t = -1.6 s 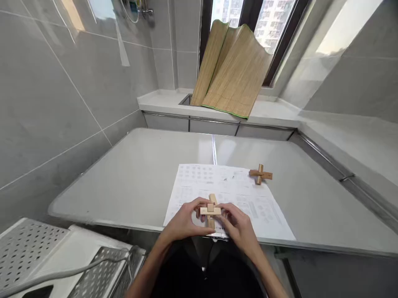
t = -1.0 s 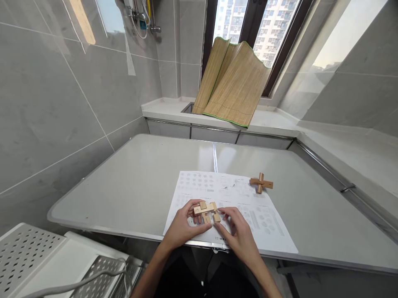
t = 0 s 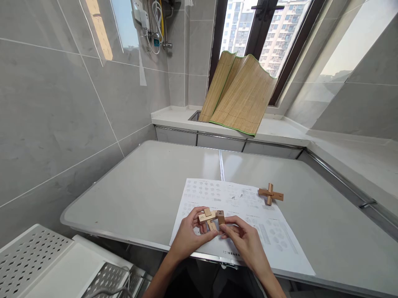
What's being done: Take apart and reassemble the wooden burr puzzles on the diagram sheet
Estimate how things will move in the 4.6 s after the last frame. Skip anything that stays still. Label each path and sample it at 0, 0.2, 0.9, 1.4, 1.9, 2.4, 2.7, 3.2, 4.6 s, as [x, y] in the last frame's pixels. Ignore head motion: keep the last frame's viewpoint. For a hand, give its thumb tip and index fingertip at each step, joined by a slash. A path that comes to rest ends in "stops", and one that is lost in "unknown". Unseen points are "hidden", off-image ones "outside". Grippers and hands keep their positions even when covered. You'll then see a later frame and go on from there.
light wooden burr puzzle: [211, 219] [210, 219] [212, 220] [216, 226] [218, 231] [216, 231] [222, 227] [270, 211] [280, 207]
left hand: [217, 232]/[211, 212] [218, 234]/[212, 213] [220, 235]/[214, 214] [221, 244]/[217, 216] [225, 253]/[223, 220] [221, 248]/[222, 219] [218, 245]/[221, 216] [215, 240]/[220, 225] [217, 229]/[219, 224]
right hand: [222, 224]/[221, 223] [219, 227]/[221, 224] [223, 229]/[225, 219] [228, 226]/[225, 213] [228, 226]/[226, 214] [225, 227]/[220, 227] [230, 225]/[228, 227] [278, 210]/[280, 211] [256, 229]/[254, 239]

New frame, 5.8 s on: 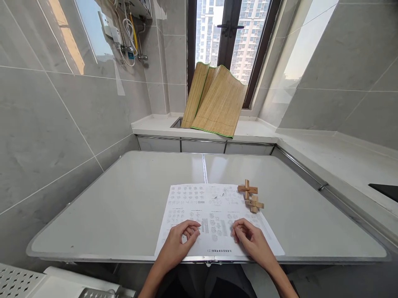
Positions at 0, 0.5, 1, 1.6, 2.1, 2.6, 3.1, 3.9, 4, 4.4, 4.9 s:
brown wooden cross puzzle: [248, 189] [248, 189] [248, 189] [248, 189] [248, 189] [248, 189] [248, 189] [240, 186] [229, 189] [203, 220] [203, 218]
left hand: [200, 231]/[201, 229] [199, 229]/[201, 229] [188, 223]/[188, 217] [180, 219]/[181, 216] [180, 222]/[180, 218] [180, 221]/[180, 218] [179, 222]/[180, 220] [179, 223]/[180, 220] [178, 223]/[180, 220] [205, 247]/[196, 205] [210, 235]/[203, 202]
right hand: [234, 226]/[233, 232] [235, 225]/[234, 230] [237, 223]/[235, 227] [237, 222]/[236, 226] [237, 222]/[236, 226] [239, 224]/[238, 232] [246, 230]/[249, 240] [241, 184]/[248, 192] [233, 188]/[238, 195] [210, 217]/[212, 225] [213, 217]/[209, 221]

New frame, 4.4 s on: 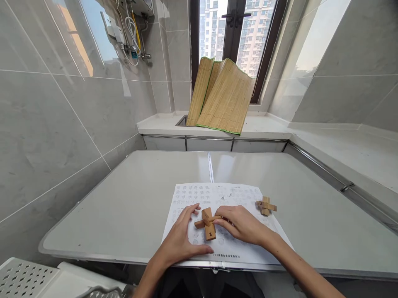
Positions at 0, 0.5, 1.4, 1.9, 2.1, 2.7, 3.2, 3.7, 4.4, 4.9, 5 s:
brown slotted wooden slat: hidden hidden hidden hidden hidden [219, 220] [217, 228] [228, 230] [223, 209] [227, 226] [227, 216]
brown notched wooden slat: hidden hidden hidden hidden hidden [217, 218] [217, 224] [227, 217] [224, 203] [224, 207] [224, 208]
brown notched wooden slat: hidden hidden hidden [208, 230] [214, 233] [225, 203] [218, 203] [218, 200] [228, 194] [225, 197] [224, 198]
left hand: [211, 251]/[201, 205] [216, 239]/[208, 203] [216, 241]/[210, 211] [219, 241]/[213, 220] [211, 231]/[213, 224] [212, 227]/[211, 225] [206, 225]/[210, 227] [215, 229]/[219, 232] [213, 204]/[213, 208] [216, 210]/[218, 214] [215, 208]/[215, 211]
right hand: [215, 219]/[217, 228] [219, 219]/[214, 224] [217, 228]/[213, 233] [221, 231]/[216, 234] [225, 231]/[220, 234] [235, 205]/[235, 209] [228, 205]/[227, 211] [226, 199]/[234, 213] [226, 187]/[231, 200] unknown

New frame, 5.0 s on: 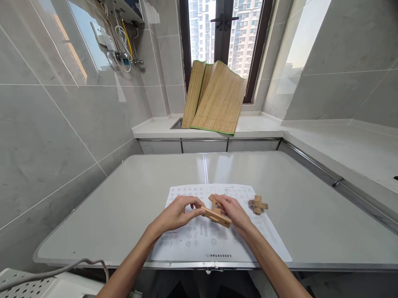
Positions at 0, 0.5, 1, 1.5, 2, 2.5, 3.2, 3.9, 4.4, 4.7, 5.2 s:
light wooden burr puzzle: [258, 205] [258, 205] [258, 205] [258, 205] [258, 205] [258, 205] [254, 203] [211, 188] stops
brown slotted wooden slat: [216, 217] [197, 201] [198, 206] [194, 215] hidden hidden [169, 198] stops
brown notched wooden slat: [216, 209] [218, 204] [215, 205] [198, 214] [182, 195] [179, 194] [174, 195] stops
brown notched wooden slat: [214, 199] [222, 199] [222, 206] [199, 214] [183, 193] [181, 192] [177, 192] stops
left hand: [205, 210]/[206, 213] [196, 201]/[192, 213] [199, 212]/[188, 221] [209, 229]/[202, 199] [192, 200]/[187, 186] [189, 196]/[182, 187] [203, 194]/[202, 183] [215, 193]/[216, 182] [216, 198]/[215, 184] stops
right hand: [216, 192]/[220, 205] [222, 191]/[222, 195] [221, 196]/[221, 199] [206, 202]/[204, 203] [256, 220]/[254, 220] [257, 226]/[258, 227] [257, 207]/[263, 205] [217, 189]/[216, 194] [214, 197]/[210, 199] [214, 196]/[213, 194] [216, 194]/[216, 193]

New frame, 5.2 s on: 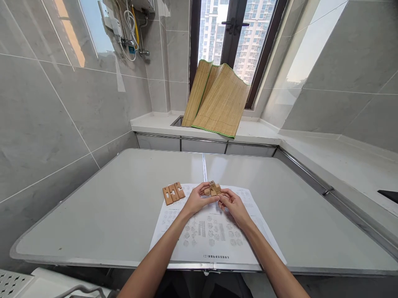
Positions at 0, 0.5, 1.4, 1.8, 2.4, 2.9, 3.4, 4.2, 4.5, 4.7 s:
light wooden burr puzzle: [213, 190] [215, 190] [213, 190] [208, 194] [207, 197] [194, 188] [188, 190] stops
left hand: [220, 200]/[216, 185] [218, 204]/[212, 189] [212, 191]/[213, 192] [203, 191]/[200, 196] [213, 207]/[210, 198] [199, 192]/[199, 187] [215, 205]/[215, 206] stops
right hand: [218, 195]/[217, 194] [221, 193]/[219, 189] [219, 196]/[215, 194] [222, 192]/[223, 194] [214, 200]/[213, 202] [215, 201]/[213, 205] stops

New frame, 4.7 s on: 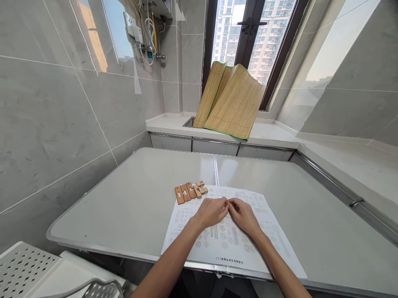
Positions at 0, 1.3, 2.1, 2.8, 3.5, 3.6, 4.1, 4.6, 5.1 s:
brown slotted wooden slat: [179, 195] [179, 195] [179, 195] [179, 195] [183, 193] [183, 193] [160, 202] [223, 217] [209, 209]
brown notched wooden slat: [185, 193] [185, 193] [185, 193] [185, 193] [186, 191] [187, 191] [164, 198] [227, 214] [223, 214]
brown notched wooden slat: [191, 190] [191, 190] [191, 190] [191, 190] [192, 190] [192, 190] [168, 195] [233, 216] [231, 216]
left hand: [227, 207]/[225, 208] [226, 206]/[226, 208] [227, 206]/[226, 207] [218, 203]/[217, 205] [195, 199]/[188, 182] [193, 198]/[187, 183] [174, 200]/[165, 189] [237, 233]/[233, 204] [213, 220]/[215, 199]
right hand: [228, 203]/[224, 206] [228, 202]/[225, 206] [228, 200]/[225, 205] [227, 200]/[225, 206] [227, 200]/[224, 206] [227, 200]/[224, 206] [226, 201]/[224, 206] [232, 195]/[229, 199] [228, 202]/[228, 206]

